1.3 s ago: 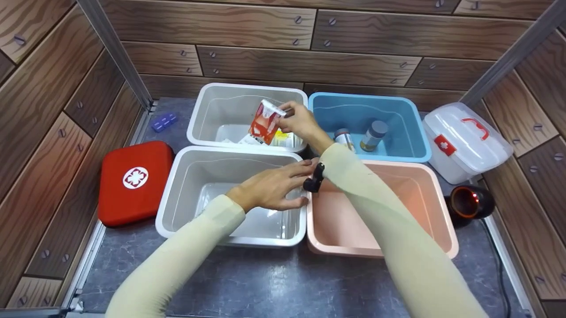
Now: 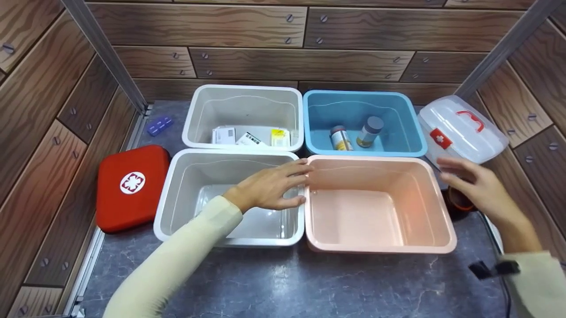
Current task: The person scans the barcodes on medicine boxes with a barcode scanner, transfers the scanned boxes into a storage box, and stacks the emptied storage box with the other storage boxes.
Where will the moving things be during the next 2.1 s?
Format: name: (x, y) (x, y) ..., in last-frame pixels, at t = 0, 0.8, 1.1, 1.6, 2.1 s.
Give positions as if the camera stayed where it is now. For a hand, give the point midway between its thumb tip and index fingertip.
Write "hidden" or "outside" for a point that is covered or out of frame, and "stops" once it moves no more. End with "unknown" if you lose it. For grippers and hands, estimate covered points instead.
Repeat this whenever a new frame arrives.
pink plastic storage box: (378, 204) (378, 204) (378, 204) (384, 203) (410, 175)
left hand: (316, 194) (318, 181) (317, 167) (323, 162) (326, 131)
right hand: (442, 172) (447, 206) (446, 205) (457, 203) (502, 178)

